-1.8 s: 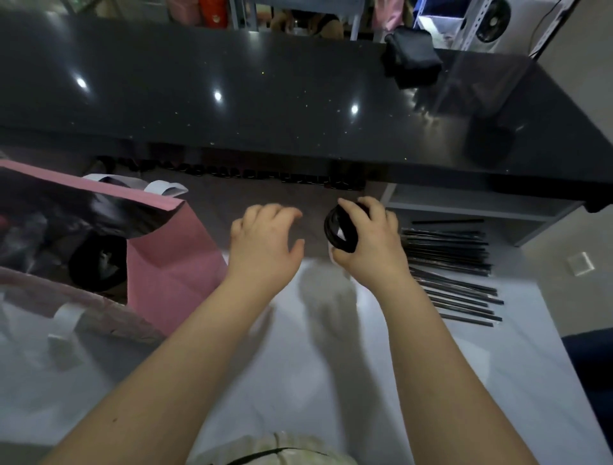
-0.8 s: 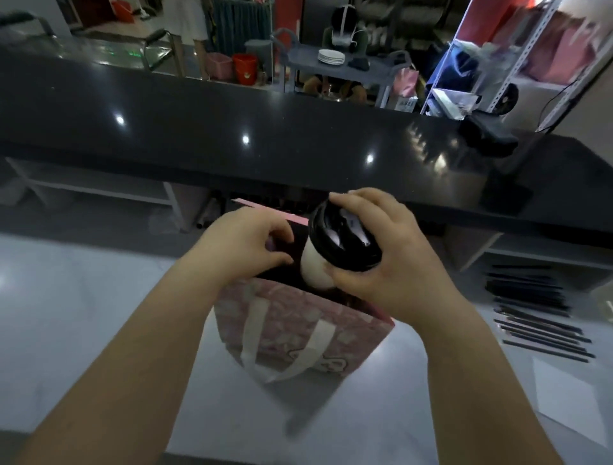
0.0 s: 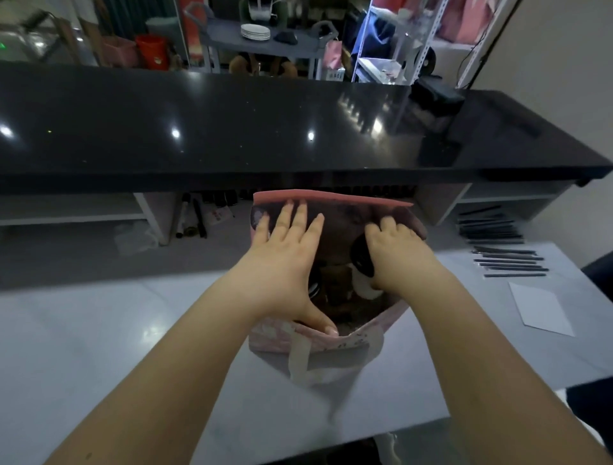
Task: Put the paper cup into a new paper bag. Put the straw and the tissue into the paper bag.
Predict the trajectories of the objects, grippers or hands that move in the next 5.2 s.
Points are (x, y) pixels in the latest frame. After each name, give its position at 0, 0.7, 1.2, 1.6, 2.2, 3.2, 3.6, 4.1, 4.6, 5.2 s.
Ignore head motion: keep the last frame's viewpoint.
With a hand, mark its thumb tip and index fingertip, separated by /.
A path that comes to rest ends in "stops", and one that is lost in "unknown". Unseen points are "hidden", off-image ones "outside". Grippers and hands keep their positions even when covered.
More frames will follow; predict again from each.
white paper cup with black lid: (364, 265) (344, 288) (344, 284) (399, 289) stops
pink cat-print bag with white handles: (333, 288) (336, 293) (333, 294) (327, 294) (327, 294) (327, 294) (327, 294) (327, 294) (327, 294) (345, 310)
small bunch of wrapped black straws: (507, 253) (507, 253) (507, 253) (507, 253) (507, 253) (494, 253) (488, 255) (502, 209) (459, 176) (342, 252)
left hand: (333, 328)/(321, 208) (353, 325)/(327, 210) (348, 305)/(325, 208) (420, 232)/(415, 196) (525, 254)/(510, 238) (489, 257)/(482, 245) (480, 251)/(472, 242) (483, 216)/(477, 197) (439, 217)/(429, 193) (349, 316)/(291, 240)
right hand: (375, 273)/(370, 233) (339, 309)/(341, 242) (330, 305)/(336, 239) (450, 243)/(443, 206) (535, 276)/(527, 255) (520, 264)/(501, 245) (502, 252)/(496, 249) (529, 216)/(526, 212) (490, 190)/(489, 198) (364, 262)/(365, 270)

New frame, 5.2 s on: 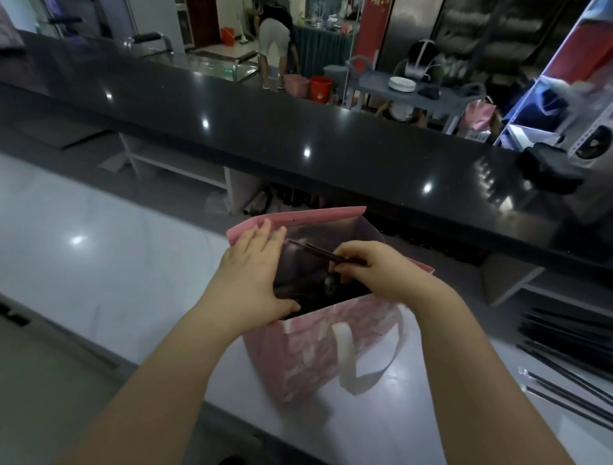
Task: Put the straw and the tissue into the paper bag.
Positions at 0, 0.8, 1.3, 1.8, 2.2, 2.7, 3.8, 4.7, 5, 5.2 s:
pink cat-print bag with white handles: (321, 316) (326, 323) (340, 319) (370, 291) (301, 268) stops
white tissue: outside outside outside outside outside hidden outside (567, 458) outside (543, 253)
left hand: (300, 303)/(282, 221) (313, 285)/(333, 225) (281, 320)/(289, 306) (289, 237)/(295, 236) (389, 244)/(395, 226) (555, 362)/(567, 335) (553, 425)/(555, 402) (519, 384)/(540, 362) (565, 281)/(591, 270) (449, 234)/(467, 208)
right hand: (335, 266)/(328, 270) (373, 273)/(353, 257) (391, 249)/(394, 253) (449, 264)/(448, 274) (448, 265)/(457, 265) (609, 406)/outside outside/(588, 463) (571, 439)/(577, 440) outside (558, 247)/(581, 246)

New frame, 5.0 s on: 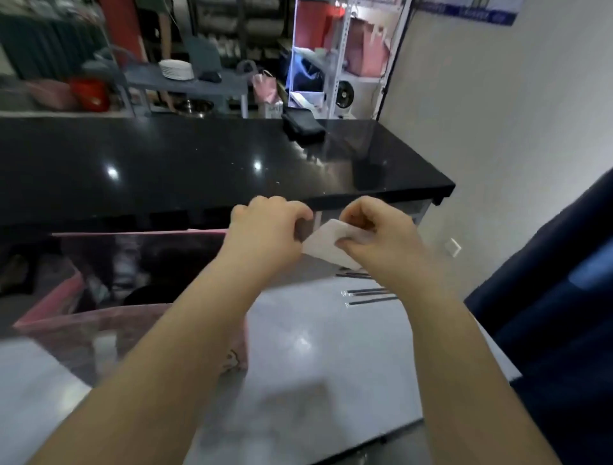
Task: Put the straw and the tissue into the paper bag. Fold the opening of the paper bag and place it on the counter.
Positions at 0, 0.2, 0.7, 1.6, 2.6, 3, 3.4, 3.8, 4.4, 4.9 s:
pink cat-print bag with white handles: (129, 312) (129, 312) (227, 313) (224, 312) (216, 317) (213, 320) (213, 315) (214, 318) (216, 321) (222, 328)
white tissue: (330, 243) (245, 222) (116, 275) (117, 281) hidden hidden hidden hidden hidden hidden
left hand: (299, 228)/(314, 210) (187, 232)/(196, 200) (101, 307)/(98, 228) (68, 340)/(54, 286) (93, 307)/(86, 301) (86, 299)/(55, 295) (100, 288)/(91, 283) (83, 306)/(84, 293) (90, 300)/(93, 291) (138, 298)/(151, 296)
right hand: (339, 240)/(344, 228) (265, 209)/(268, 204) (144, 252)/(131, 251) (202, 303)/(223, 269) (226, 284)/(222, 271) (221, 273)/(229, 269) (230, 268)/(236, 238) (239, 284)/(235, 272) (234, 274)/(227, 275) (185, 291)/(182, 294)

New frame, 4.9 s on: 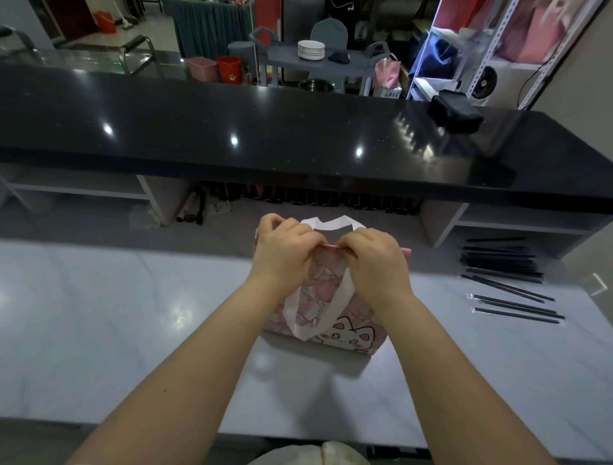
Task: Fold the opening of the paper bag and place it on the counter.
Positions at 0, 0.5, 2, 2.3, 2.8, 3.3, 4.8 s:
pink cat-print bag with white handles: (326, 295) (318, 285) (245, 261) (89, 314) hidden hidden outside
left hand: (308, 245)/(319, 246) (250, 233)/(266, 233) (197, 327)/(192, 327) (35, 429)/(22, 434) unknown
right hand: (347, 249)/(342, 252) (384, 240)/(375, 244) (316, 276)/(313, 268) (199, 295)/(187, 286) outside unknown

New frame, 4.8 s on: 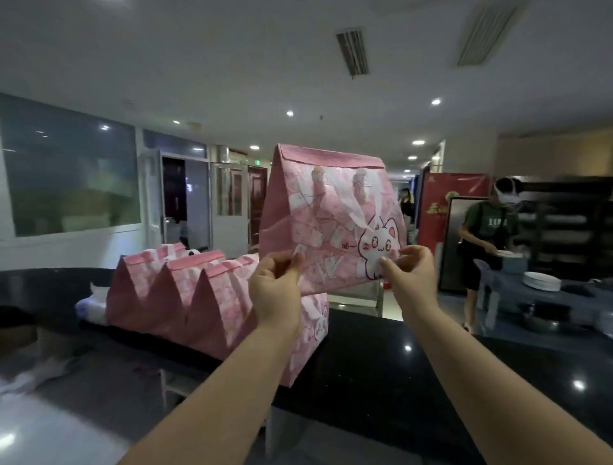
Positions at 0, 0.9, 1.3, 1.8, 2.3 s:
pink cat-print bag with white handles: (330, 221) (367, 338) (345, 341) (342, 343) (337, 339)
left hand: (301, 253)/(298, 254) (338, 347)/(324, 320) (332, 362)/(321, 357) (322, 370)/(313, 367) (300, 373)/(297, 369)
right hand: (378, 257)/(395, 251) (360, 370)/(386, 354) (363, 371)/(371, 369) (360, 387)/(375, 389) (359, 399)/(364, 392)

